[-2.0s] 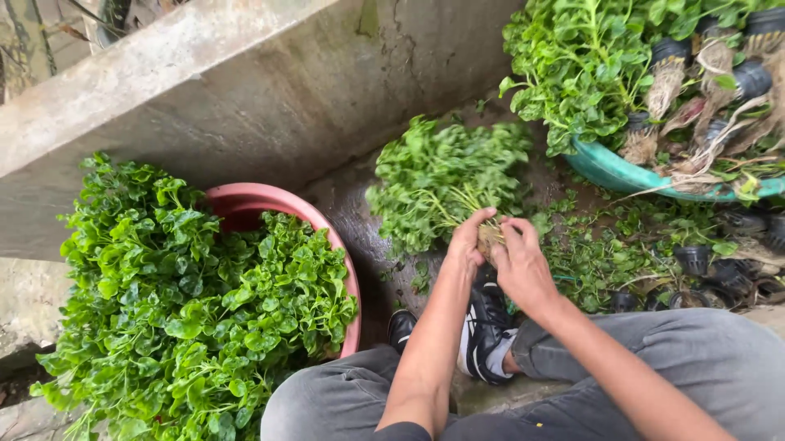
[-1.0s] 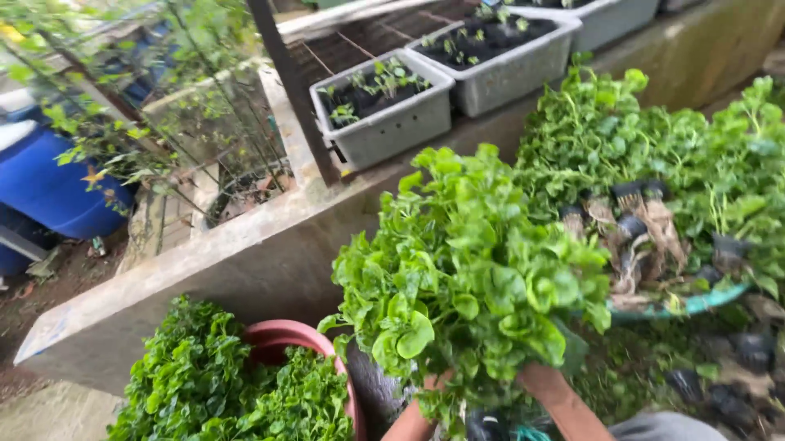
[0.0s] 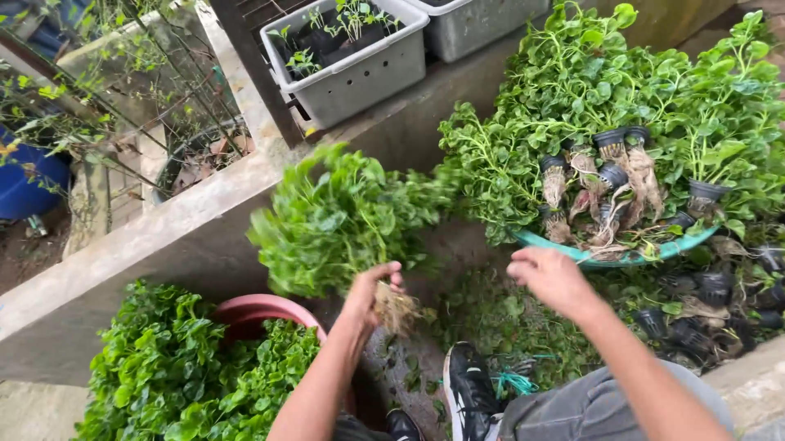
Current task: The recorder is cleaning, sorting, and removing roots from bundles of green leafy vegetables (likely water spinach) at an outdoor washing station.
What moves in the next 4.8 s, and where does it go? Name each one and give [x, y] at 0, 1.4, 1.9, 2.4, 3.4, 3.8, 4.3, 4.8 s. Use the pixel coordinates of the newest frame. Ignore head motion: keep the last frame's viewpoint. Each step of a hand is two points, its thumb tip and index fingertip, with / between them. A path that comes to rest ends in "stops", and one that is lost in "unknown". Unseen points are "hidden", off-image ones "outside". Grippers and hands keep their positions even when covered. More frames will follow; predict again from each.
bunch of leafy greens with roots: [350, 233] hidden hidden [327, 230] [384, 198] [386, 202] [322, 203] [334, 212]
single leafy green plant: [718, 135] [718, 135] [718, 135] [700, 77] [404, 205] [430, 204] [394, 173] [389, 186]
black plastic net pot: [704, 198] [704, 198] [704, 198] [689, 153] [475, 253] [476, 273] [493, 267] [576, 310]
potted green plant with long roots: [635, 138] [612, 142] [609, 120] stops
right hand: [511, 266]/[511, 259] [591, 143]/[603, 122] [553, 143]/[559, 119] [671, 156]/[681, 149] [468, 274]/[462, 259] [474, 287]/[471, 274] [490, 279]/[501, 253] [432, 261]/[444, 252]

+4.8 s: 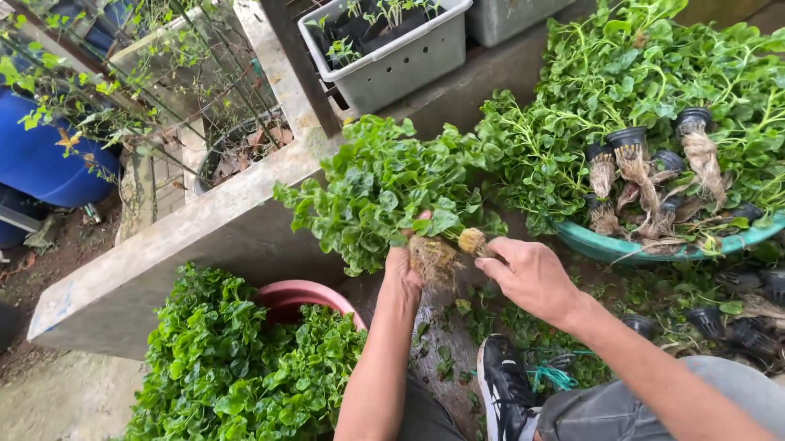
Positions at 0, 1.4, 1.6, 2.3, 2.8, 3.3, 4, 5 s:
bunch of leafy greens with roots: [380, 202] [447, 242] [453, 241] [446, 295] [443, 304] [456, 302] [476, 291] [476, 246]
single leafy green plant: [448, 184] [525, 172] [575, 182] [484, 223] [481, 234] [502, 265] [508, 267] [511, 233]
yellow sponge piece: [471, 240] [598, 275] [567, 282] [478, 294] [488, 294] hidden hidden [496, 306]
left hand: [425, 214]/[431, 214] [489, 281]/[507, 287] [493, 291]/[507, 296] [462, 302]/[503, 308] [457, 304]/[492, 310] [480, 310]/[508, 317] [491, 310]/[507, 321] [504, 294]/[507, 296]
right hand: [481, 265]/[494, 256] [597, 257]/[574, 235] [579, 267]/[566, 246] [484, 284]/[480, 273] [492, 290]/[494, 284] [500, 329]/[501, 323] [503, 329]/[508, 325] [514, 315]/[515, 315]

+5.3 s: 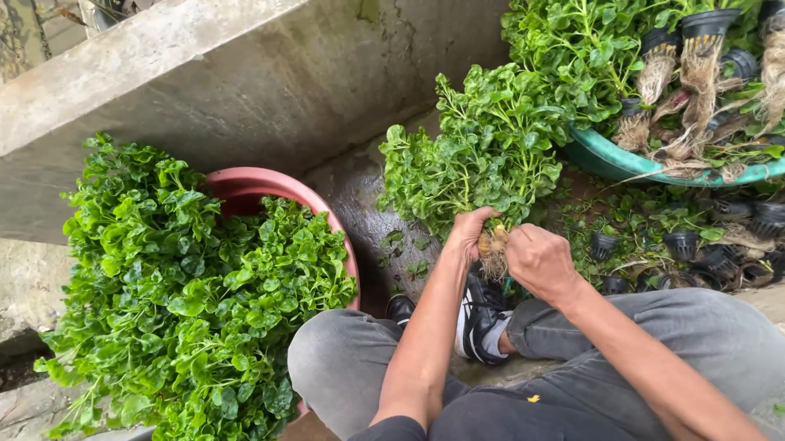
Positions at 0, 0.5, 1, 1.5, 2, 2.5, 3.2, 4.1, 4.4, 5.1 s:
bunch of leafy greens with roots: [472, 159] [442, 152] [456, 161] [443, 161] [450, 168] [460, 165] [461, 163] [458, 144] [448, 125] [458, 167]
single leafy green plant: [515, 141] [479, 126] [485, 129] [474, 129] [479, 130] [480, 148] hidden hidden hidden hidden
yellow sponge piece: [498, 232] [665, 202] stops
yellow sponge piece: hidden [489, 214] [515, 237] [636, 251] stops
left hand: [493, 210]/[494, 211] [469, 201]/[476, 202] [479, 193]/[491, 195] [479, 202]/[487, 199] [481, 219]/[489, 214] [478, 228]/[483, 224] [471, 181]/[481, 180] [489, 187]/[493, 194] [482, 166]/[487, 173] [463, 168]/[477, 164]
right hand: [514, 248]/[518, 250] [506, 216]/[513, 203] [525, 243]/[527, 241] [497, 206]/[501, 213] [502, 215]/[502, 205] [506, 226]/[500, 211] [525, 222]/[527, 201] [522, 216]/[520, 203] [519, 207]/[514, 199] [502, 234]/[507, 233]

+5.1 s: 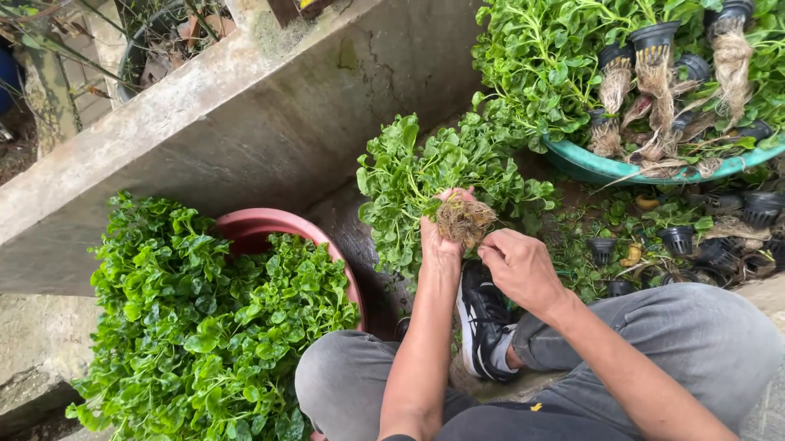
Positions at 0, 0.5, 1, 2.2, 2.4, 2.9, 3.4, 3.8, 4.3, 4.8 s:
bunch of leafy greens with roots: [442, 190] [432, 187] [353, 126] [367, 153] [369, 137] [362, 137] [360, 148] [372, 147] [364, 150] [364, 155]
left hand: [445, 190]/[459, 186] [433, 189]/[451, 185] [407, 156]/[409, 153] [380, 172]/[387, 173] [383, 163]/[389, 163] [378, 165]/[386, 166] [382, 178]/[388, 178] [386, 172]/[393, 172] [384, 173]/[388, 172] [385, 177]/[389, 177]
right hand: [482, 247]/[487, 246] [505, 224]/[501, 221] [527, 259]/[523, 253] [520, 228]/[517, 230] [546, 223]/[551, 223] [546, 237]/[549, 234] [546, 205]/[538, 208] [560, 213]/[568, 199] [523, 269]/[524, 261] [528, 270]/[525, 269]

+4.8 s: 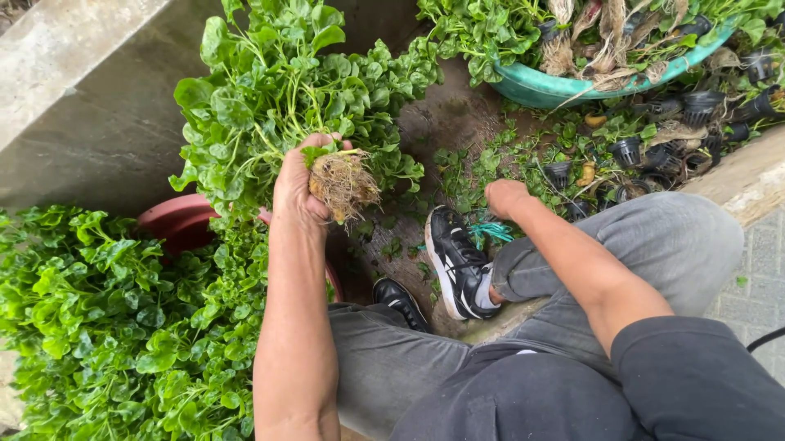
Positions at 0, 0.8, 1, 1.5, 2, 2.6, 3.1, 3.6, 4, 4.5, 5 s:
bunch of leafy greens with roots: [294, 110] [364, 96] [427, 88] [407, 77] [413, 52] [413, 83] [430, 89] [468, 127] [465, 157] [492, 181] [485, 175]
thin grey-green tying strip: hidden outside [469, 148] [438, 126] [397, 121] [444, 165] [455, 142] [427, 198] [432, 213] [453, 224] [469, 155]
left hand: [327, 135]/[332, 133] [419, 147]/[421, 148] [460, 154]/[460, 156] [432, 108]/[440, 122] [444, 103]/[444, 111] [451, 141]/[451, 146] [463, 178]/[451, 187] [439, 217]/[433, 214] [463, 224]/[448, 235] [464, 254]/[459, 251] [461, 228]/[451, 232]
right hand: [499, 205]/[495, 203] [488, 102]/[477, 96] [462, 154]/[445, 149] [508, 122]/[489, 109] [485, 135]/[476, 139] [473, 207]/[469, 198] [471, 151]/[468, 141] [456, 190]/[453, 187] [450, 198]/[447, 198] [446, 220]/[450, 227] [456, 164]/[451, 175]

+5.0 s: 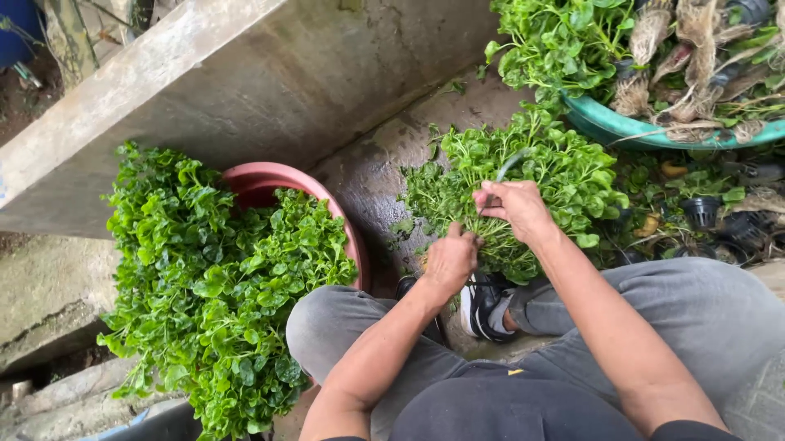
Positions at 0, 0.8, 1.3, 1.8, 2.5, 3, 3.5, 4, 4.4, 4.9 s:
bunch of leafy greens with roots: [515, 196] [471, 171] [484, 156] [501, 179] [513, 177] [496, 183] [488, 186] [495, 185] stops
thin grey-green tying strip: [503, 174] [497, 207] [526, 216] [471, 233] [490, 217] [483, 231] [473, 225] [486, 230] [498, 236] [496, 236]
left hand: [480, 242]/[471, 244] [448, 219]/[445, 228] [457, 194]/[454, 208] [468, 205]/[462, 221] [481, 219]/[477, 216] [481, 229]/[478, 226] [470, 226]/[462, 181] [484, 229]/[471, 190] [489, 236]/[491, 232] [493, 231]/[491, 234]
right hand: [488, 179]/[481, 190] [486, 213]/[483, 227] [513, 216]/[509, 226] [458, 211]/[446, 209] [495, 218]/[491, 216] [497, 224]/[493, 220] [486, 226]/[474, 220] [491, 221]/[490, 221] [499, 225]/[500, 230] [502, 225]/[500, 229]

